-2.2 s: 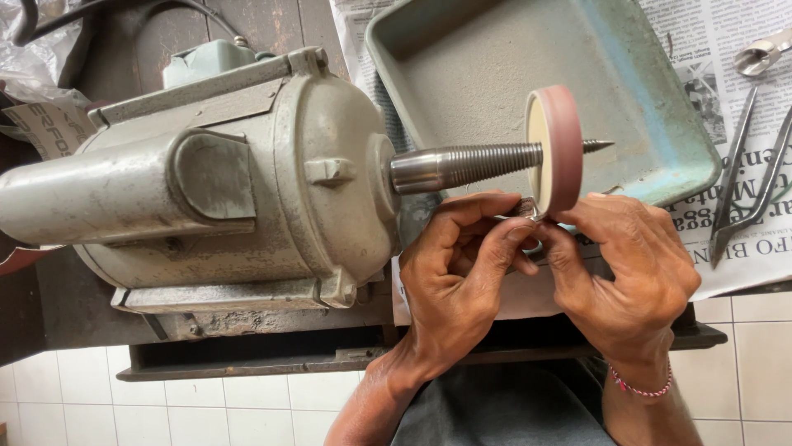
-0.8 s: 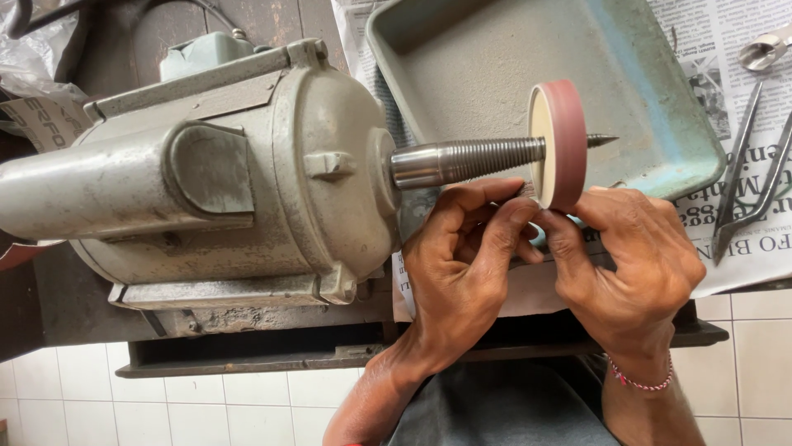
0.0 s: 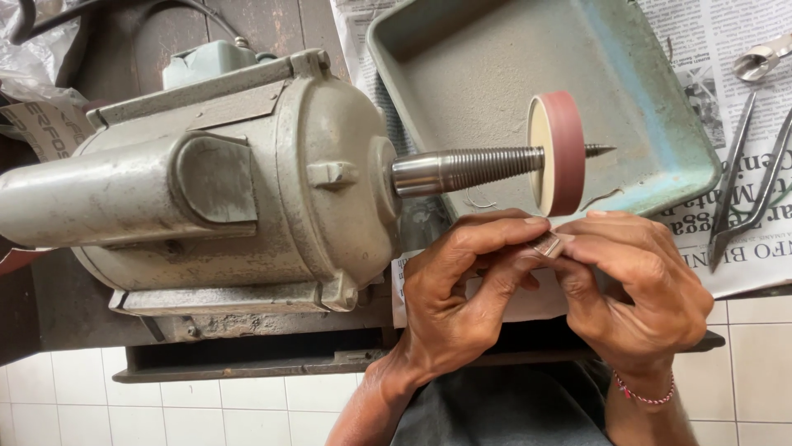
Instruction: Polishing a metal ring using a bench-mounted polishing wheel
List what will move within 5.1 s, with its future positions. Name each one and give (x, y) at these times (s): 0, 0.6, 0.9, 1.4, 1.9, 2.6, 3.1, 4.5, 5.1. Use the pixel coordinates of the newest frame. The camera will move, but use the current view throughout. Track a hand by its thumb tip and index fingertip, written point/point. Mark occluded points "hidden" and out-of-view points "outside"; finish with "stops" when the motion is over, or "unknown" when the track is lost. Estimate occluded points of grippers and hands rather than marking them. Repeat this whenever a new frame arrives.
silver metal ring: (549, 245) (544, 241) (541, 239) (539, 240) (529, 220) (529, 214) (532, 219) (530, 217) (529, 212)
left hand: (532, 256)/(535, 227) (542, 270)/(534, 223) (543, 264)/(532, 221) (538, 263)/(531, 220) (531, 239)/(519, 205) (529, 233)/(518, 199) (533, 240)/(520, 207) (529, 238)/(517, 204) (528, 232)/(515, 202)
right hand: (571, 257)/(572, 243) (552, 256)/(565, 255) (546, 244)/(555, 252) (551, 245)/(561, 247) (554, 230)/(550, 227) (552, 231)/(549, 228) (557, 233)/(555, 226) (551, 226)/(547, 229) (557, 221)/(547, 227)

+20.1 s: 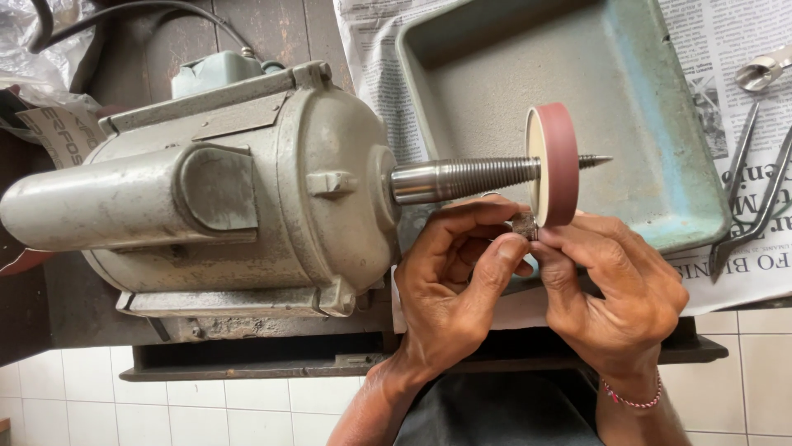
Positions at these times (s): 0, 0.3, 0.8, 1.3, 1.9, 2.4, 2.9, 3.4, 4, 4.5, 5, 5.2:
right hand: (544, 233)/(549, 235) (551, 234)/(550, 234) (549, 230)/(552, 235) (554, 233)/(549, 232) (548, 239)/(550, 236) (554, 233)/(547, 234) (544, 233)/(541, 233) (548, 235)/(545, 235) (553, 228)/(547, 234) (546, 244)/(544, 238) stops

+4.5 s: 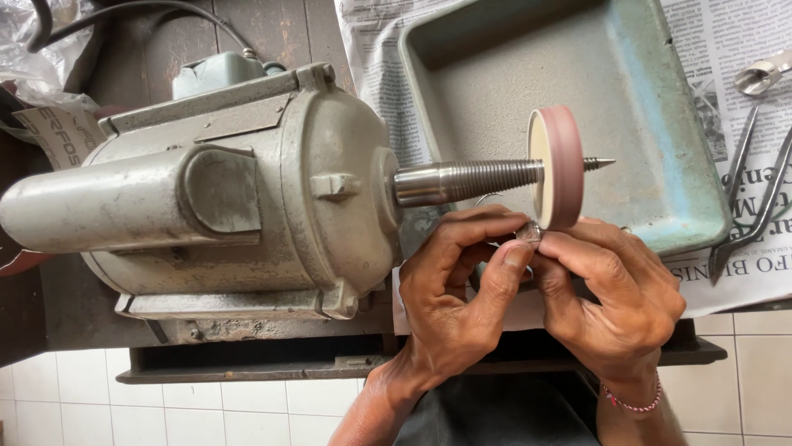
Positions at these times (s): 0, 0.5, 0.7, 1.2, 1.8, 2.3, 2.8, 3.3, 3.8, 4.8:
right hand: (548, 248)/(546, 242) (548, 251)/(548, 248) (550, 253)/(554, 246) (550, 251)/(564, 247) (560, 230)/(566, 238) (563, 230)/(560, 230) (554, 228)/(557, 227) (558, 226)/(557, 223) (557, 223)/(556, 220) (556, 231)/(563, 231)

